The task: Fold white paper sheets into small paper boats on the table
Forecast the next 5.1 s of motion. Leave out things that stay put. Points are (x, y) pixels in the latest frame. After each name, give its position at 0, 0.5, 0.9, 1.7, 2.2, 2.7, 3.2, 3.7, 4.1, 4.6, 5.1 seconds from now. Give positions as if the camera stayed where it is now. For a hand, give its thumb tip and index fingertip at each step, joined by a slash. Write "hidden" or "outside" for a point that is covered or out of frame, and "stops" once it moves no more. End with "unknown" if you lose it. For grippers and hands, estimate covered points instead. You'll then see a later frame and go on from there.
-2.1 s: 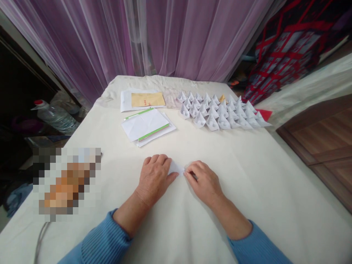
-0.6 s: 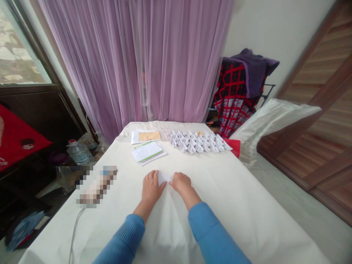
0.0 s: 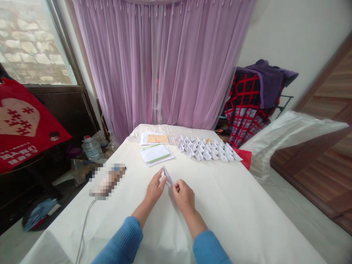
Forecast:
left hand: (165, 178)/(163, 169) (168, 171)/(167, 163) (170, 171)/(169, 164) (168, 173)/(172, 165) (165, 175)/(167, 174) (166, 175)/(169, 172) (166, 177)/(172, 174) (168, 176)/(170, 172) (166, 175)/(170, 171) (166, 176)/(171, 167) (167, 179)/(172, 176)
right hand: (175, 185)/(175, 188) (173, 179)/(172, 182) (172, 174)/(173, 176) (176, 172)/(173, 170) (181, 174)/(176, 172) (178, 174)/(172, 171) (180, 179)/(172, 176) (179, 178)/(172, 173) (177, 177)/(172, 173) (179, 177)/(173, 174) (177, 180)/(172, 177)

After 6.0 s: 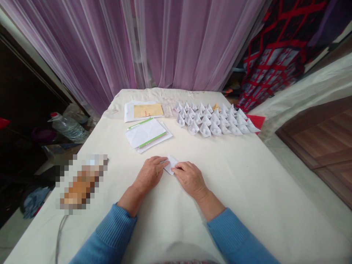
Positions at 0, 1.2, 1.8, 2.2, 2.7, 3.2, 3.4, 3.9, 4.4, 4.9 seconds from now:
left hand: (163, 166)/(171, 163) (168, 169)/(172, 165) (168, 168)/(172, 161) (169, 166)/(172, 158) (169, 165)/(172, 156) (171, 167)/(169, 154) (171, 168)/(168, 154) (164, 175)/(163, 160) (165, 170)/(167, 161) (170, 163)/(172, 154)
right hand: (175, 170)/(171, 171) (177, 174)/(171, 170) (177, 175)/(171, 170) (177, 175)/(170, 170) (175, 173)/(171, 164) (172, 170)/(172, 157) (172, 171)/(174, 158) (174, 171)/(176, 159) (170, 177)/(167, 164) (173, 184)/(170, 171)

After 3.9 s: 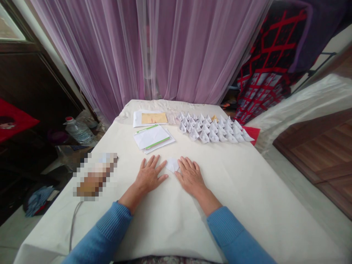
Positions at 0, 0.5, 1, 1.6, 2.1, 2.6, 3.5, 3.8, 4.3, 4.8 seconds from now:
left hand: (167, 175)/(166, 161) (168, 170)/(170, 163) (172, 165)/(175, 157) (172, 168)/(176, 162) (178, 168)/(182, 163) (173, 175)/(178, 168) (172, 166)/(175, 157) (172, 167)/(173, 157) (164, 176)/(167, 165) (167, 171)/(169, 160)
right hand: (176, 171)/(177, 161) (172, 177)/(170, 166) (175, 184)/(172, 171) (174, 184)/(172, 171) (175, 183)/(172, 173) (175, 183)/(172, 174) (175, 183)/(172, 173) (175, 183)/(172, 173) (176, 182)/(173, 173) (183, 174)/(181, 160)

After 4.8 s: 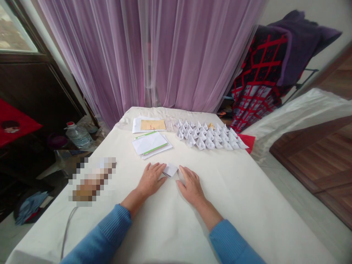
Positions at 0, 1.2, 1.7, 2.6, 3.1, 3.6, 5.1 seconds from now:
left hand: (164, 177)/(166, 166) (162, 174)/(166, 173) (161, 168)/(170, 167) (166, 182)/(170, 179) (164, 183)/(168, 178) (163, 181)/(167, 179) (168, 176)/(170, 173)
right hand: (180, 180)/(178, 166) (173, 175)/(168, 177) (174, 179)/(171, 169) (177, 173)/(172, 168) (168, 185)/(166, 173) (170, 185)/(173, 174) (174, 183)/(174, 171)

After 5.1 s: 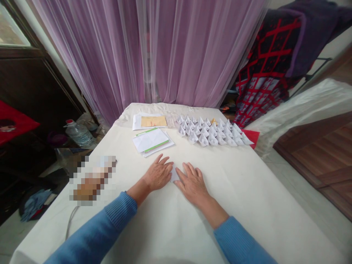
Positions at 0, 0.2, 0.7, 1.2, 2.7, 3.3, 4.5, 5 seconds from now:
left hand: (170, 173)/(172, 171) (170, 173)/(171, 172) (160, 180)/(166, 176) (166, 188)/(169, 177) (179, 193)/(175, 180) (176, 194)/(175, 179) (170, 195)/(171, 182) (170, 195)/(171, 182)
right hand: (176, 180)/(176, 169) (179, 183)/(179, 172) (181, 183)/(179, 172) (182, 183)/(179, 172) (174, 168)/(173, 169) (176, 174)/(174, 175) (175, 180)/(171, 181) (175, 181)/(171, 182)

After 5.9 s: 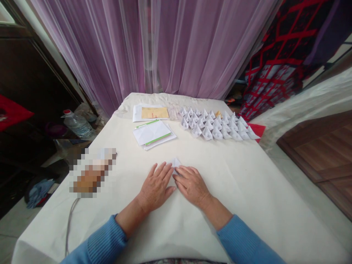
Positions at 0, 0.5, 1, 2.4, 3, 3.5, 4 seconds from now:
left hand: (174, 187)/(173, 171) (175, 185)/(173, 170) (173, 184)/(173, 170) (172, 180)/(172, 168) (171, 177)/(171, 168) (171, 175)/(168, 168) (171, 167)/(167, 160)
right hand: (177, 181)/(171, 178) (177, 181)/(172, 177) (176, 182)/(173, 176) (180, 182)/(180, 176) (173, 179)/(174, 167) (176, 178)/(180, 171) (182, 177)/(182, 168)

